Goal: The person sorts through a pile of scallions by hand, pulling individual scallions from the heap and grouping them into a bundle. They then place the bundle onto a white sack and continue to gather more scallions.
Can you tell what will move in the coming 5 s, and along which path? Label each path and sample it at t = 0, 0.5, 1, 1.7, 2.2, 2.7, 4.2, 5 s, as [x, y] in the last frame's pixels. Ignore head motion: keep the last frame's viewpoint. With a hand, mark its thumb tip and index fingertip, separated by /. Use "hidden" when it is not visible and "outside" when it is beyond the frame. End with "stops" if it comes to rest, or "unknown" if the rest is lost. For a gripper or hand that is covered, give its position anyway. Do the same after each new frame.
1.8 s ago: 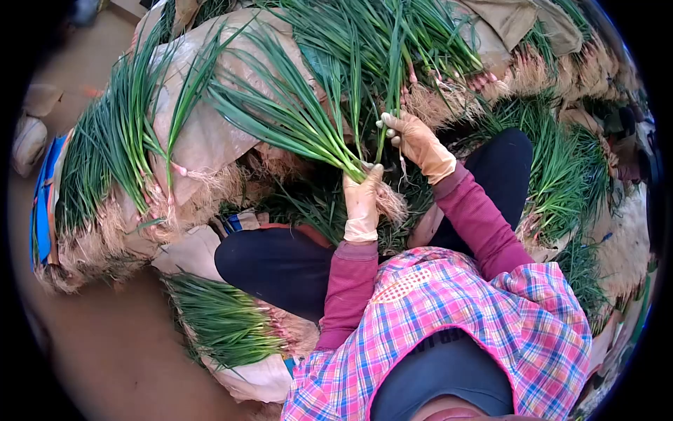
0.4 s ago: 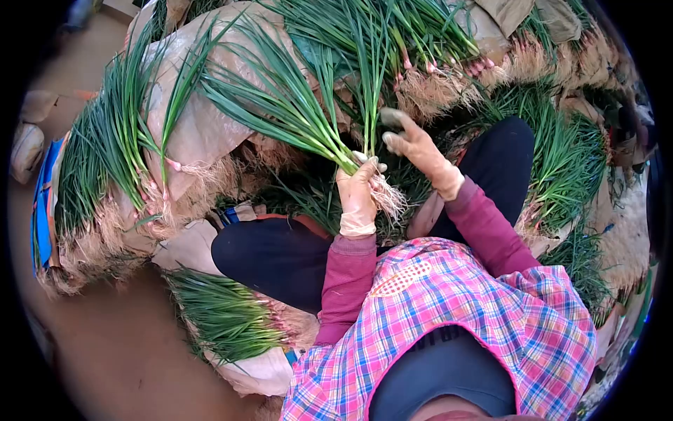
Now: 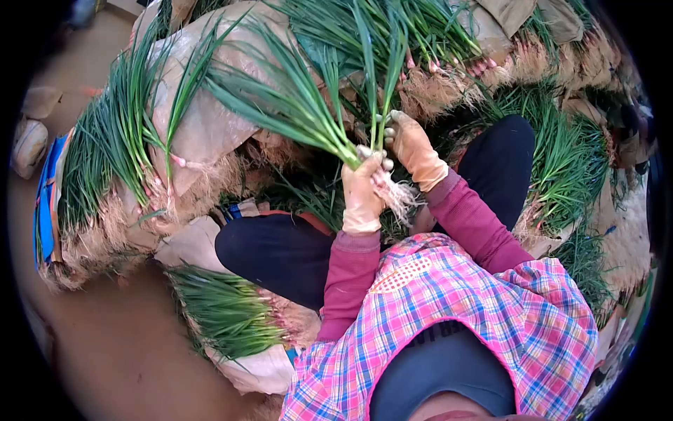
bundle of scallions: [313, 124] [300, 132] [325, 115] [318, 119] [311, 124] [312, 126] [325, 121] [317, 126]
single scallion: [379, 100] [335, 85] hidden hidden hidden hidden hidden hidden
single scallion: hidden hidden [375, 89] [363, 92] [364, 93] [359, 96] hidden hidden
left hand: [377, 152]/[371, 152] [357, 153]/[345, 133] [387, 150]/[385, 145] [379, 156]/[377, 149] [362, 155]/[370, 146] [374, 159]/[372, 147] [393, 164]/[390, 157] [382, 162]/[377, 154]
right hand: [392, 108]/[387, 116] [416, 95]/[420, 89] [389, 122]/[392, 122] [367, 94]/[369, 92] [399, 168]/[398, 163] [385, 105]/[384, 101] [382, 119]/[375, 116] [389, 114]/[383, 120]

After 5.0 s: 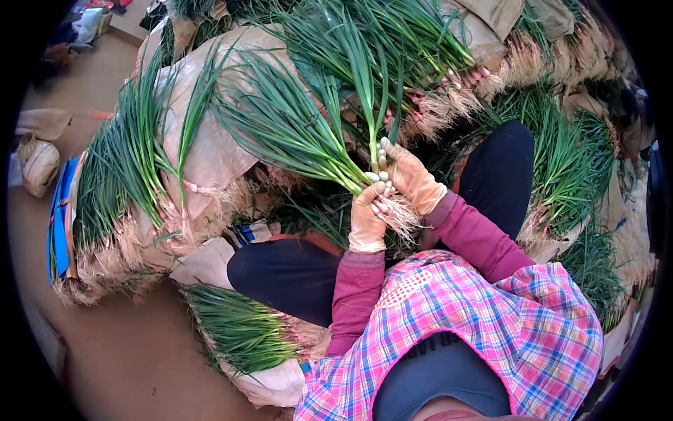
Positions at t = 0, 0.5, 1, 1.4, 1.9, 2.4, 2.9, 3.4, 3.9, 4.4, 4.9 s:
bundle of scallions: [318, 151] [312, 149] [308, 147] [295, 154] [309, 157] [306, 157] [306, 160] [311, 160] [298, 157] [299, 160] [308, 160]
small thin scallion: hidden hidden hidden [373, 77] [369, 124] [369, 126] [363, 130] [397, 109] hidden hidden hidden
thick scallion: [369, 111] [369, 97] [348, 98] [304, 117] [323, 118] [326, 115] [325, 115] [328, 118] [314, 121] [308, 124] hidden
single scallion: hidden hidden hidden hidden hidden hidden hidden hidden hidden [378, 82] [351, 117]
left hand: [381, 181]/[376, 174] [383, 185]/[378, 178] [368, 186]/[363, 155] [359, 179]/[354, 163] [372, 176]/[370, 168] [366, 178]/[370, 170] [366, 182]/[371, 178] [367, 181]/[369, 174] [355, 184]/[350, 164] [361, 179]/[356, 166] [368, 181]/[363, 174]
right hand: [387, 133]/[382, 139] [357, 113]/[351, 94] [413, 94]/[417, 91] [382, 97]/[385, 102] [367, 142]/[354, 132] [377, 135]/[357, 129] [366, 139]/[353, 133] [391, 134]/[378, 126] [519, 145]/[519, 142] [384, 110]/[383, 110] [397, 137]/[393, 138]

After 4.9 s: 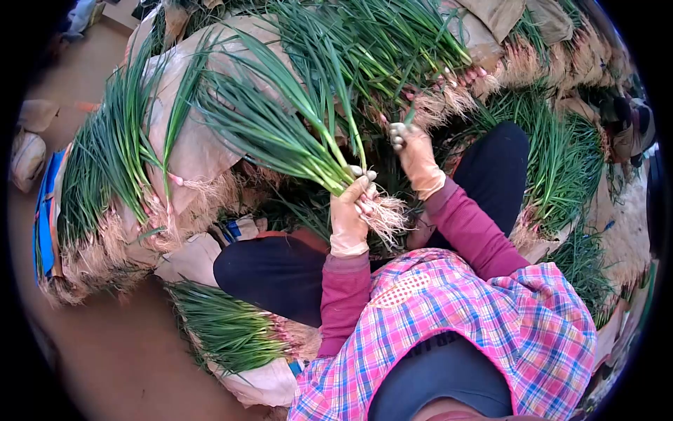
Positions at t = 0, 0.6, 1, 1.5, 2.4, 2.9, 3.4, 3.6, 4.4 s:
bundle of scallions: [301, 154] [297, 152] [304, 150] [287, 154] [305, 150] [309, 148] stops
single scallion: [347, 111] [331, 110] [331, 111] [312, 120] hidden hidden hidden hidden hidden
left hand: [363, 177]/[357, 169] [355, 173]/[353, 162] [353, 178]/[354, 167] [347, 195]/[340, 170] [368, 180]/[366, 171] [372, 183]/[369, 178] stops
right hand: [391, 133]/[388, 134] [348, 134]/[351, 134] [353, 135]/[342, 145] [374, 143]/[382, 130] [375, 128]/[372, 128] [356, 137]/[352, 139] [378, 182]/[386, 182] [367, 168]/[360, 153] [363, 147]/[356, 143]

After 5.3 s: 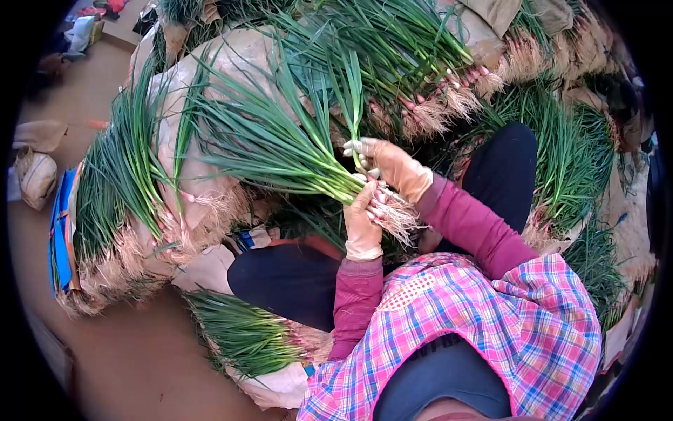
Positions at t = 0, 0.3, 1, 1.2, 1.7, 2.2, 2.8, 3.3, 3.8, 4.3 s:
bundle of scallions: [307, 163] [303, 164] [324, 158] [322, 157] [315, 171] [293, 174] [306, 171] [308, 171] [306, 173] [300, 173]
single scallion: [353, 121] [362, 121] [360, 126] [359, 128] [343, 131] hidden hidden hidden hidden hidden
single scallion: hidden hidden hidden hidden hidden [356, 67] [338, 121] [359, 127] [333, 129] hidden
left hand: [369, 188]/[371, 179] [370, 192]/[363, 181] [390, 195]/[390, 191] [385, 193]/[386, 180] [379, 203]/[370, 174] [361, 190]/[354, 176] [370, 196]/[371, 184] [379, 196]/[375, 186] [372, 197]/[369, 184] [362, 196]/[361, 171]
right hand: [358, 143]/[348, 148] [368, 141]/[359, 141] [371, 138]/[372, 140] [372, 142]/[372, 144] [394, 122]/[391, 126] [402, 90]/[404, 96] [351, 155]/[353, 163] [390, 130]/[385, 133] [375, 143]/[374, 145] [391, 111]/[399, 111]

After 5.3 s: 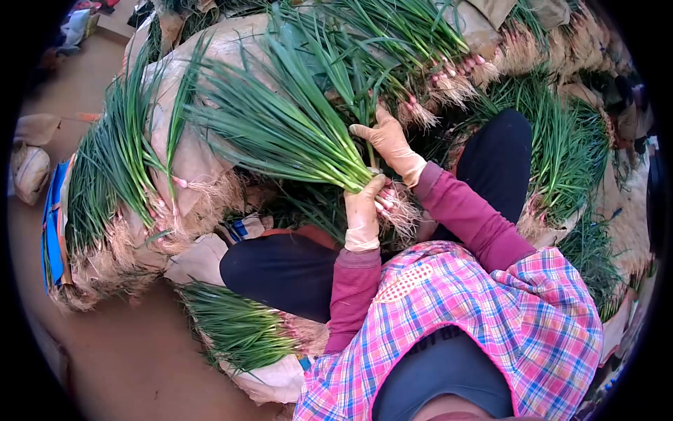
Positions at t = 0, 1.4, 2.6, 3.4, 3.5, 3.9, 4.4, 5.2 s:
bundle of scallions: [308, 149] [311, 144] [291, 153] [306, 148] [313, 142] [314, 143] [305, 141] [287, 153]
single scallion: hidden [360, 100] [303, 111] hidden hidden hidden hidden hidden
single scallion: hidden hidden [382, 74] [339, 104] [351, 109] [359, 103] hidden hidden
left hand: [381, 175]/[380, 172] [381, 169]/[386, 159] [355, 190]/[352, 162] [375, 176]/[378, 165] [383, 177]/[386, 173] [379, 179]/[381, 164] [372, 178]/[367, 148] [337, 193]/[331, 162]
right hand: [355, 122]/[358, 107] [376, 146]/[377, 148] [400, 111]/[408, 107] [371, 124]/[370, 126] [353, 132]/[357, 125] [369, 127]/[365, 132] [397, 87]/[397, 81] [363, 140]/[364, 138]

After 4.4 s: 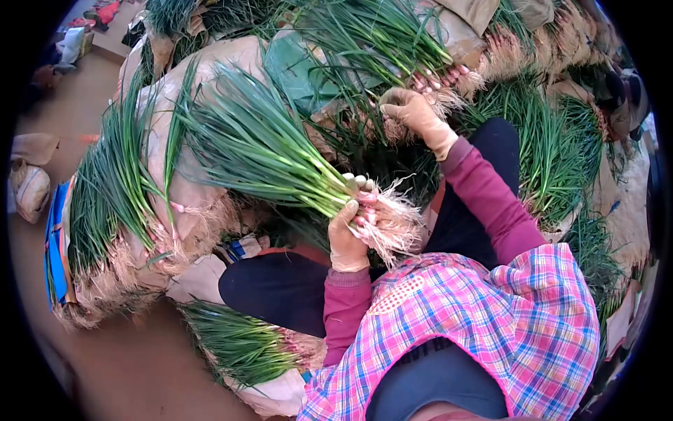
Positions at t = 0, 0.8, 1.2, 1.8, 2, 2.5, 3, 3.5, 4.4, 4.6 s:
bundle of scallions: [289, 168] [272, 181] [275, 181] [293, 176] [288, 178] [287, 179] [280, 181] [267, 187] [282, 177] [279, 179]
single scallion: hidden [335, 120] [335, 120] [335, 120] [335, 120] [335, 120] [335, 120] [335, 120] [323, 136] [309, 138]
single scallion: hidden hidden [358, 84] [318, 133] [315, 132] [322, 136] [316, 146] hidden hidden hidden
left hand: [354, 201]/[349, 171] [320, 218]/[315, 187] [328, 213]/[327, 187] [352, 205]/[359, 195] [349, 207]/[355, 193] [333, 215]/[342, 192] [320, 221]/[331, 206] [316, 226]/[315, 186] [337, 210]/[346, 190] [335, 206]/[342, 188]
right hand: [379, 106]/[379, 99] [349, 160]/[351, 157] [376, 111]/[374, 117] [345, 174]/[350, 173] [363, 128]/[366, 134] [332, 146]/[316, 137] [337, 186]/[323, 184] [373, 168]/[374, 152] [334, 168]/[337, 166] [343, 144]/[346, 148]

